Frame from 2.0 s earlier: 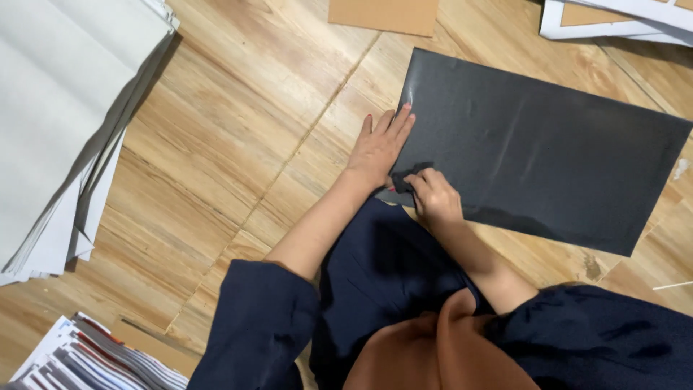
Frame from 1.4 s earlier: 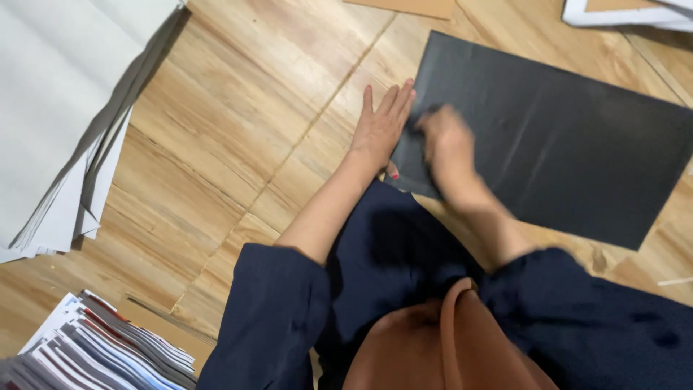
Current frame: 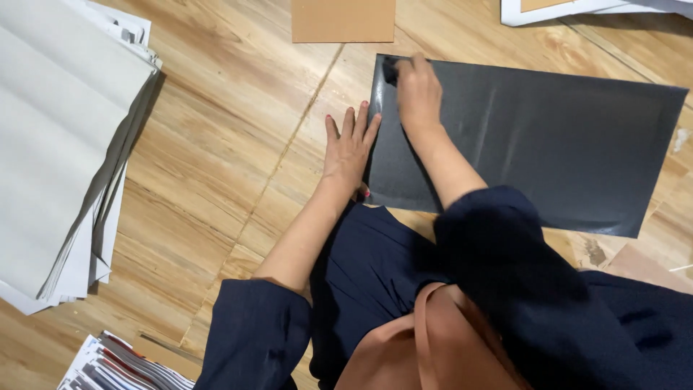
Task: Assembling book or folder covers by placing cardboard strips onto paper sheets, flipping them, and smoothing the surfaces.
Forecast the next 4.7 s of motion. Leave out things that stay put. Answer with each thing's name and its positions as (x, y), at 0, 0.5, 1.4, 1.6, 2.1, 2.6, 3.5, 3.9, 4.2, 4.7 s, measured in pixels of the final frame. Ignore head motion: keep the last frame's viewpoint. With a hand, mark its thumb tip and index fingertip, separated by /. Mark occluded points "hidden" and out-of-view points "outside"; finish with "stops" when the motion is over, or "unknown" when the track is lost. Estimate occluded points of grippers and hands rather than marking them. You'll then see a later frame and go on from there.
black cover sheet with cardboard panels: (520, 144) (517, 145) (513, 154) (513, 153) (512, 158) (512, 157) (513, 158) (512, 150) (511, 147) (506, 151)
small black cloth: (392, 71) (652, 133) (586, 182) (396, 189) (609, 216) (416, 193) (377, 180) (378, 72) (375, 181) (513, 229)
left hand: (364, 189)/(379, 116) (366, 196)/(379, 116) (362, 200)/(375, 122) (358, 198)/(375, 121) (369, 201)/(375, 122) (364, 201)/(372, 124) (359, 203)/(366, 128) (356, 199)/(364, 124) (351, 185)/(365, 119) (355, 205)/(364, 126)
right hand: (406, 74)/(399, 68) (655, 141)/(666, 136) (588, 177)/(591, 173) (396, 183)/(392, 178) (613, 221)/(620, 212) (415, 191)/(415, 187) (386, 170)/(385, 176) (397, 68)/(394, 75) (379, 181)/(380, 189) (509, 217)/(507, 216)

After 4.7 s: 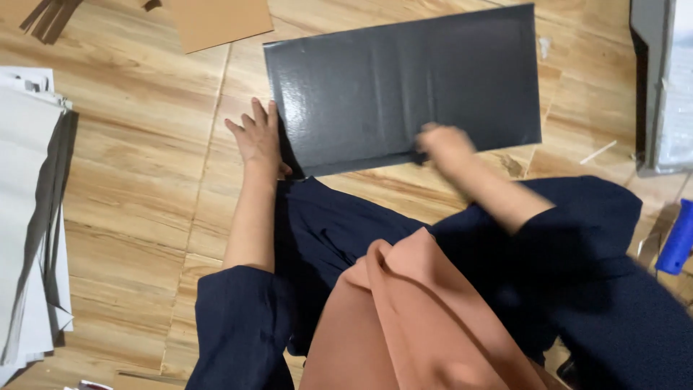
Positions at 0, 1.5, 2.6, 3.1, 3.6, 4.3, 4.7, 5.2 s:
black cover sheet with cardboard panels: (403, 92) (408, 89) (477, 133) (488, 22) (405, 74) (410, 78) (427, 99) outside
small black cloth: (420, 152) (620, 123) stops
left hand: (288, 180)/(273, 104) (294, 143)/(281, 142) (323, 142)/(359, 142) (291, 149)/(308, 133) (314, 138)/(306, 142) (329, 137)/(314, 142) (329, 149)/(314, 142) outside
right hand: (428, 151)/(426, 151) (508, 130)/(514, 111) (393, 123)/(377, 77) outside (494, 110)/(498, 116) (468, 120)/(477, 120) (484, 137)/(506, 131) outside

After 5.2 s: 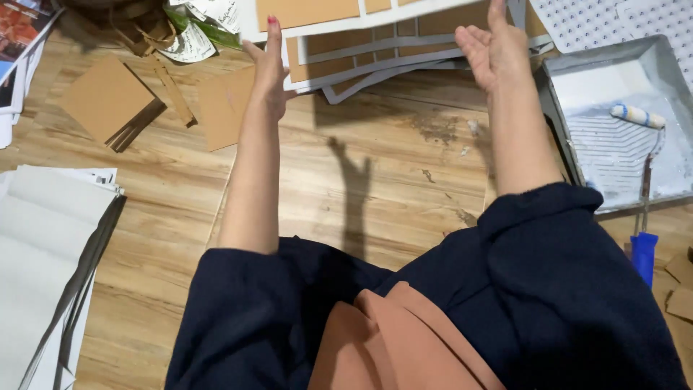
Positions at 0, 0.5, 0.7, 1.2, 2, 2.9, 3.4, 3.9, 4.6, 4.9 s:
black cover sheet with cardboard panels: (374, 7) (349, 48) stops
left hand: (271, 17)/(241, 42) (309, 195)/(308, 167) (299, 202)/(293, 178) (300, 206)/(293, 182) (301, 203)/(287, 182) (299, 206)/(281, 184) (301, 204)/(279, 185) (300, 202)/(278, 184) (300, 197)/(279, 185) (313, 194)/(303, 183)
right hand: (497, 2)/(485, 21) (261, 302)/(251, 276) (249, 340)/(233, 317) (247, 347)/(234, 322) (241, 385)/(234, 326) (227, 337)/(224, 284) (216, 374)/(214, 321) (215, 353)/(211, 299) (265, 257)/(263, 252) (377, 142)/(375, 142)

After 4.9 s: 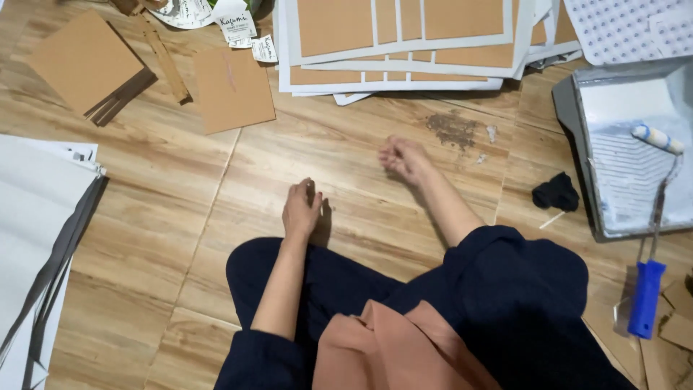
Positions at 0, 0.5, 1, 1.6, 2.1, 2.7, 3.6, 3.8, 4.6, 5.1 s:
black cover sheet with cardboard panels: (401, 22) (401, 22) (310, 6) (332, 10) stops
pile of white-edged covers with cardboard panels: (401, 63) (401, 61) (394, 35) (348, 40) stops
stack of brown cardboard panels: (87, 65) (87, 65) (87, 65) (87, 65) (87, 65) (87, 65) (87, 65) (87, 65) (87, 65) (103, 86)
left hand: (319, 193)/(308, 180) (323, 180)/(320, 169) (322, 173)/(323, 163) (315, 186)/(316, 176) (319, 207)/(317, 201) (307, 214)/(308, 209) (133, 219)/(136, 207) (100, 222)/(87, 215) (168, 67)/(151, 65) (97, 88)/(90, 113)
right hand: (391, 143)/(389, 142) (413, 87)/(415, 94) (421, 13)/(423, 12) (259, 268)/(248, 261) (240, 387)/(209, 370) outside (322, 265)/(319, 238) (342, 240)/(348, 214) (344, 194)/(343, 175) (347, 193)/(349, 174)

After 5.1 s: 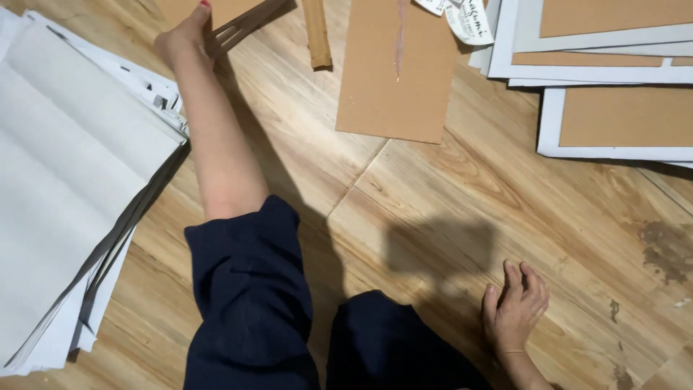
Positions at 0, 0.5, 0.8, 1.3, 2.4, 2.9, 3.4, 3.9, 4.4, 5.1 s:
stack of brown cardboard panels: (222, 13) outside outside outside (273, 122) (367, 245) (349, 227) (371, 220) (520, 279) (522, 297)
cardboard panel with pink streak: (396, 65) (396, 65) (396, 65) (396, 65) (394, 78) (473, 162) (456, 162) (501, 147) (647, 249) (532, 285)
left hand: (206, 1)/(185, 30) (213, 34)/(199, 44) outside outside (266, 37)/(238, 45) (361, 185)/(310, 146) (346, 267)/(292, 238) (359, 259)/(308, 224) (494, 304)/(450, 255) (499, 335)/(474, 294)
right hand: (494, 286)/(510, 265) (496, 289)/(510, 266) (496, 285)/(510, 264) (375, 199)/(378, 184) (407, 171)/(429, 137) (486, 243)/(505, 227) (467, 218)/(527, 201) (555, 200)/(591, 176) (671, 321)/outside (565, 324)/(588, 300)

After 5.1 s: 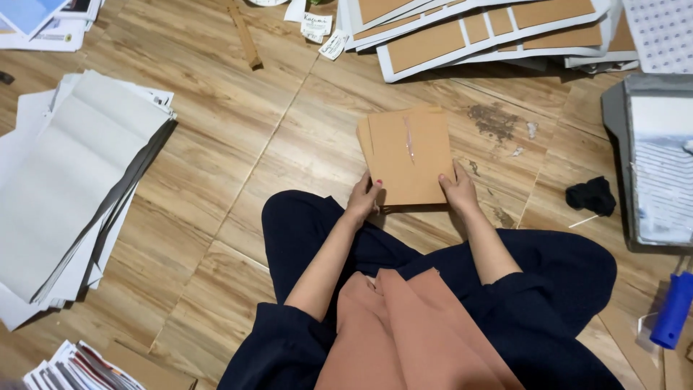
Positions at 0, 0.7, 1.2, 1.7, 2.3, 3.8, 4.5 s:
left hand: (382, 177)/(370, 169) (391, 184)/(357, 168) (197, 312)/(159, 323) (192, 338)/(155, 363) (322, 159)/(309, 134) (350, 160)/(349, 147) (382, 201)/(392, 190)
right hand: (441, 177)/(455, 162) (446, 155)/(451, 153) unknown

